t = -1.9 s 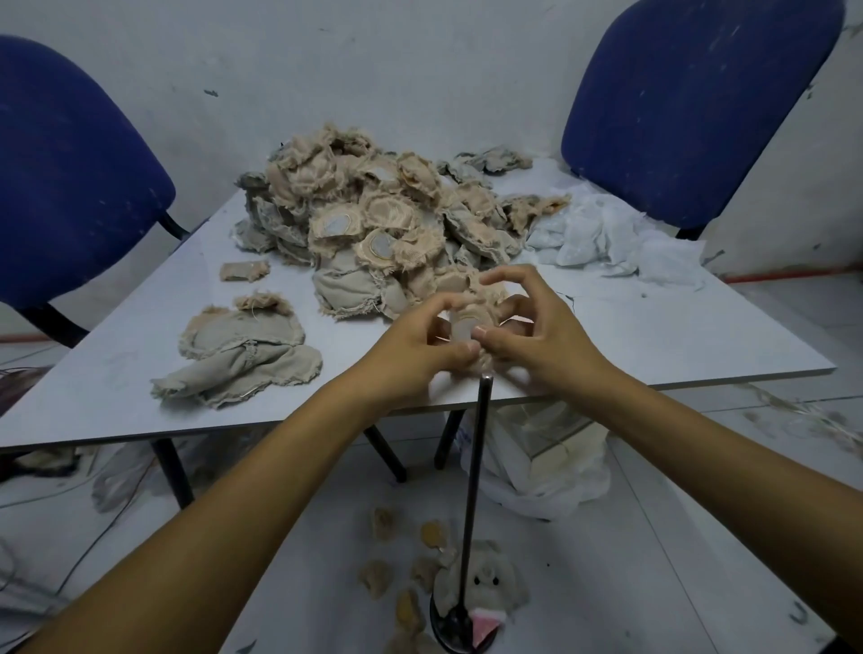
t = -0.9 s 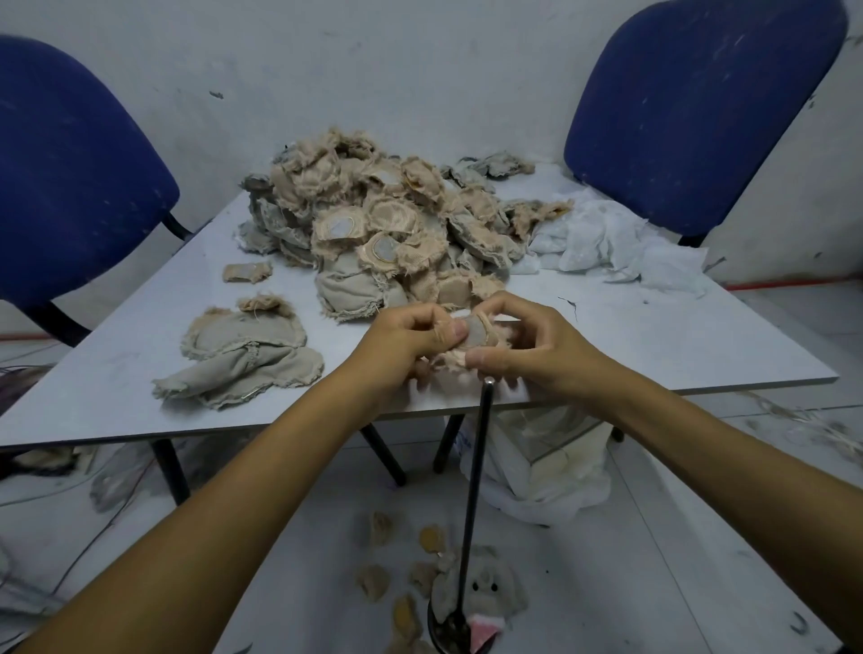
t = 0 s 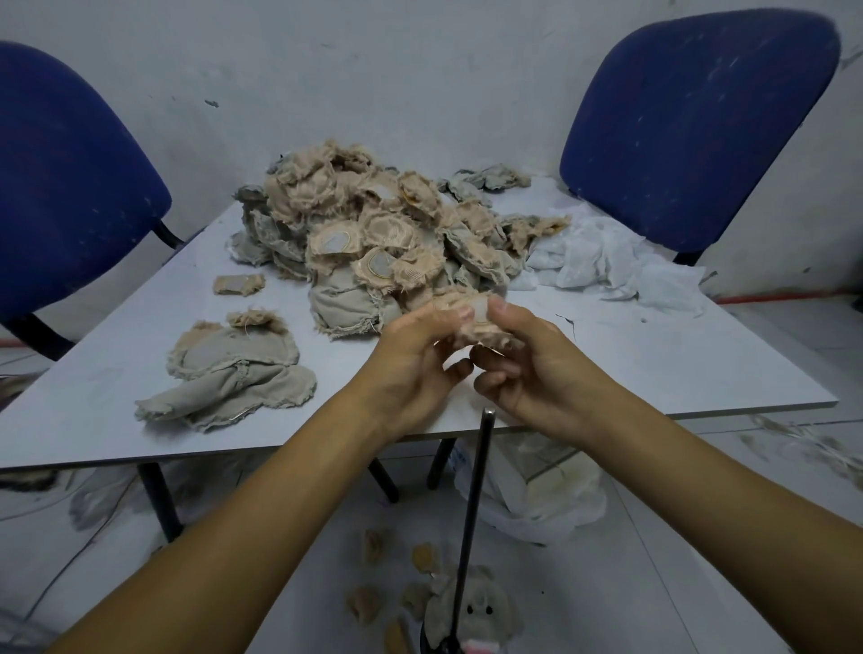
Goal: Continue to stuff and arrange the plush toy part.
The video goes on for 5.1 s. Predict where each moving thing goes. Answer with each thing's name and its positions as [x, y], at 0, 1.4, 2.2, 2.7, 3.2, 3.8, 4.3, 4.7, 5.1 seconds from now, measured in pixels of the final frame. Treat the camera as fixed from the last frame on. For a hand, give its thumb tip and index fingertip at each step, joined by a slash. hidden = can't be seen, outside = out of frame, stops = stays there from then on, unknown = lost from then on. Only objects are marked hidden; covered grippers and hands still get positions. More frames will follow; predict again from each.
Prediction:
beige plush paw piece: [480, 324] [439, 394] hidden hidden hidden hidden hidden hidden hidden
beige plush paw piece: [484, 308] [484, 308] [449, 350] [465, 346] [462, 335] [461, 331] [471, 361] [455, 470] hidden
beige plush paw piece: [423, 297] [423, 297] [423, 297] [423, 297] [423, 297] [423, 297] [423, 297] [423, 297] [435, 330]
left hand: [478, 321]/[484, 313] [453, 331]/[460, 339] [436, 345]/[440, 330] [459, 356]/[455, 340] [451, 328]/[455, 335] [448, 330]/[435, 351] [469, 344]/[470, 339] [456, 322]/[459, 354] [450, 349]/[449, 334]
right hand: [483, 304]/[473, 320] [493, 331]/[470, 306] [443, 366]/[438, 328] [480, 332]/[467, 328] [453, 347]/[445, 348] [484, 341]/[507, 339] [463, 344]/[485, 340] [455, 346]/[438, 343] [445, 337]/[454, 313]

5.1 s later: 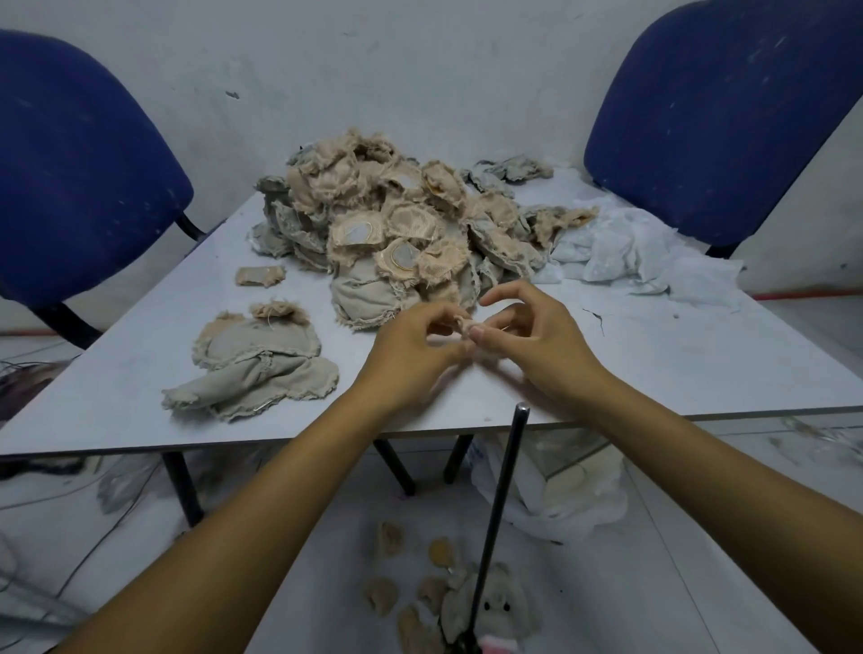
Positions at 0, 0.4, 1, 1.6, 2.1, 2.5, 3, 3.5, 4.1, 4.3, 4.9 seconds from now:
beige plush paw piece: [460, 324] [469, 332] [481, 318] [461, 315] [478, 305] [475, 327] [435, 619] hidden hidden hidden hidden
beige plush paw piece: [442, 260] [442, 260] [442, 260] [442, 260] [442, 260] [442, 260] [442, 260] [442, 260] [483, 290] [475, 293] [460, 308]
left hand: [475, 343]/[475, 327] [465, 314]/[454, 313] [478, 307]/[467, 320] [463, 290]/[475, 310] [476, 324]/[460, 333] [464, 323]/[467, 311] [446, 332]/[466, 305] [443, 334]/[458, 296] [459, 310]/[472, 299] [465, 316]/[461, 291] [456, 316]/[460, 309]
right hand: [471, 330]/[480, 306] [462, 347]/[457, 301] [476, 330]/[469, 313] [468, 308]/[471, 315] [491, 321]/[513, 320] [479, 333]/[502, 333] [501, 331]/[487, 301] [498, 330]/[484, 313] [483, 318]/[481, 270] [481, 316]/[476, 277] [458, 331]/[463, 303]

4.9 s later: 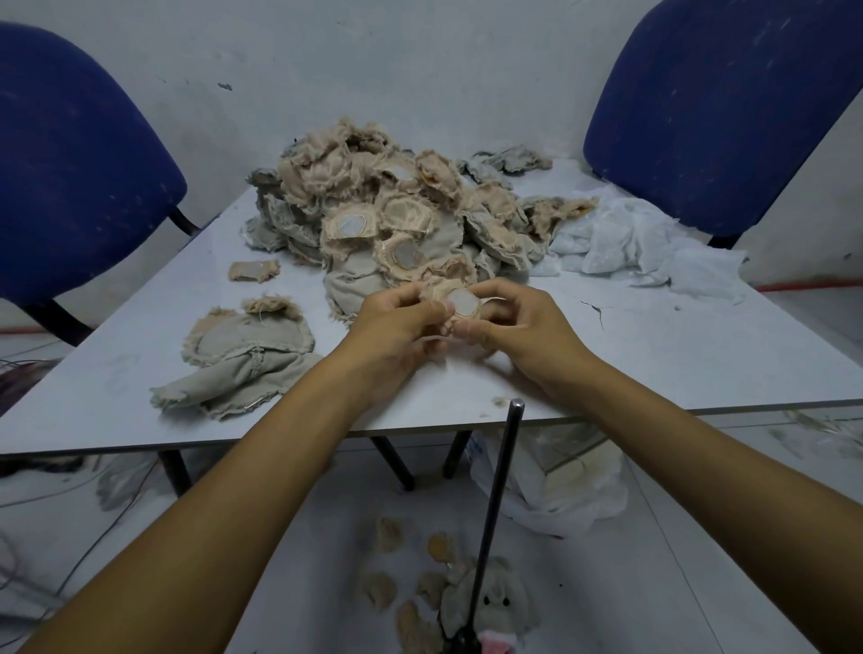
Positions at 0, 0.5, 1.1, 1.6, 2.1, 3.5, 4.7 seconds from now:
beige plush paw piece: [454, 302] [461, 293] [485, 302] [473, 399] hidden hidden hidden
beige plush paw piece: [452, 267] [452, 267] [452, 267] [452, 267] [457, 275] [464, 308] [429, 450]
left hand: [451, 310]/[455, 303] [454, 295]/[458, 292] [478, 300]/[477, 291] [458, 290]/[480, 292] [468, 331]/[452, 285] [473, 271]/[472, 303] [439, 306]/[445, 277]
right hand: [453, 325]/[458, 297] [464, 303]/[475, 317] [480, 305]/[513, 315] [517, 322]/[502, 289] [501, 323]/[486, 307] [471, 314]/[478, 312] [506, 333]/[489, 318]

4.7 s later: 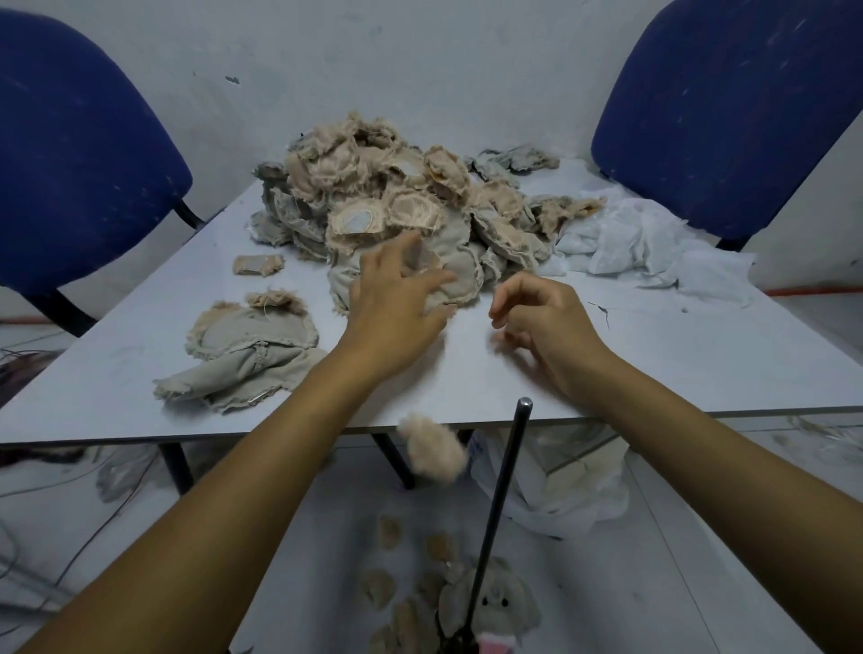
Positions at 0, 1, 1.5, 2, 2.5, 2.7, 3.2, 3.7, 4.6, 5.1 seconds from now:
beige plush paw piece: [409, 256] [476, 293] [490, 303] [492, 301] [489, 300] [474, 313] [487, 334] [412, 653] hidden hidden
beige plush paw piece: [213, 316] [213, 316] [213, 316] [213, 316] [213, 316] [213, 316] [213, 316] [213, 316] [349, 296] [483, 296]
grey plush toy body: [251, 353] [251, 353] [251, 353] [251, 353] [251, 353] [251, 353] [251, 353] [251, 353] [311, 364] [439, 355]
left hand: [445, 304]/[451, 274] [491, 316]/[483, 288] [496, 305]/[501, 306] [494, 267]/[484, 306] [483, 303]/[466, 319] [464, 284]/[455, 320] [486, 304]/[480, 298] [461, 325]/[469, 334] [380, 328]/[383, 307] [457, 345]/[470, 317]
right hand: [512, 332]/[495, 316] [489, 298]/[486, 304] [489, 286]/[493, 311] [483, 312]/[485, 313] [489, 295]/[508, 314] [471, 312]/[479, 328] [490, 319]/[511, 319] [471, 331]/[460, 331] [400, 348]/[369, 289] [499, 288]/[500, 297]

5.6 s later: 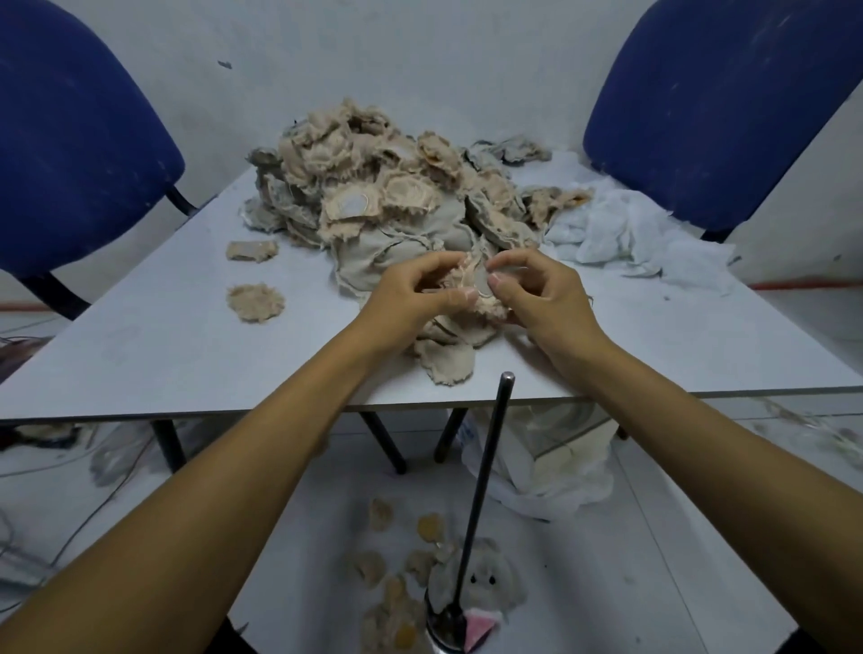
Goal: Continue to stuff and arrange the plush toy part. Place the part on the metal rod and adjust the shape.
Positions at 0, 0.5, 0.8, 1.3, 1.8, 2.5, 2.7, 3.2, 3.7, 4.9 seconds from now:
beige plush paw piece: [476, 282] [483, 274] [469, 270] [466, 280] [450, 285] hidden hidden hidden hidden hidden
grey plush toy body: [452, 333] [452, 333] [452, 333] [452, 333] [452, 333] [434, 315] [445, 290] [485, 265] [469, 282] [485, 301]
left hand: [473, 297]/[469, 263] [478, 282]/[474, 275] [459, 274]/[476, 270] [451, 293]/[440, 287] [451, 281]/[454, 269] [435, 296]/[434, 262] [420, 260]/[420, 214] [420, 298]/[437, 267] [452, 259]/[455, 236] [461, 279]/[492, 270]
right hand: [491, 278]/[485, 269] [483, 281]/[481, 265] [473, 269]/[473, 287] [465, 289]/[479, 290] [470, 298]/[469, 274] [472, 301]/[483, 259] [481, 250]/[495, 244] [525, 260]/[532, 224] [481, 284]/[473, 262] [483, 338]/[489, 298]

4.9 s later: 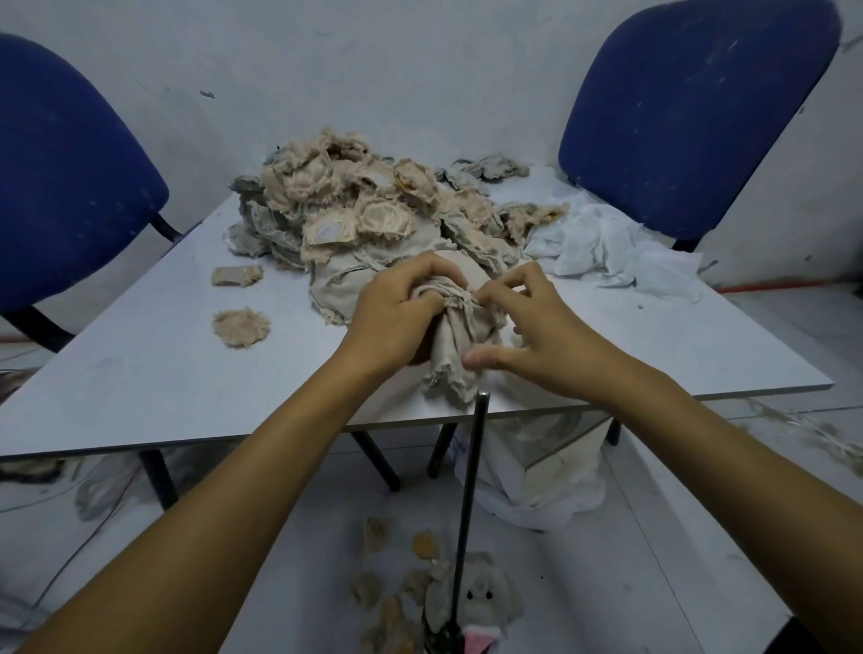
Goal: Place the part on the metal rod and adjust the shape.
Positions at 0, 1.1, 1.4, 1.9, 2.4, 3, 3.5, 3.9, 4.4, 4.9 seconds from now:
grey plush toy body: [456, 324] [490, 342] [467, 344] [483, 313] [488, 401] [492, 361] [502, 379] [494, 432] [490, 435] [480, 327]
left hand: [439, 299]/[469, 289] [486, 322]/[505, 319] [469, 314]/[446, 327] [469, 335]/[464, 299] [466, 416]/[461, 408] [475, 370]/[456, 355] [469, 366]/[441, 388] [459, 455]/[459, 449] [451, 446]/[441, 441] [476, 321]/[461, 335]
right hand: [464, 355]/[469, 315] [491, 301]/[482, 296] [480, 293]/[467, 293] [486, 300]/[490, 283] [496, 429]/[501, 413] [500, 357]/[509, 336] [505, 384]/[514, 366] [483, 467]/[496, 454] [506, 493]/[478, 436] [475, 349]/[496, 343]

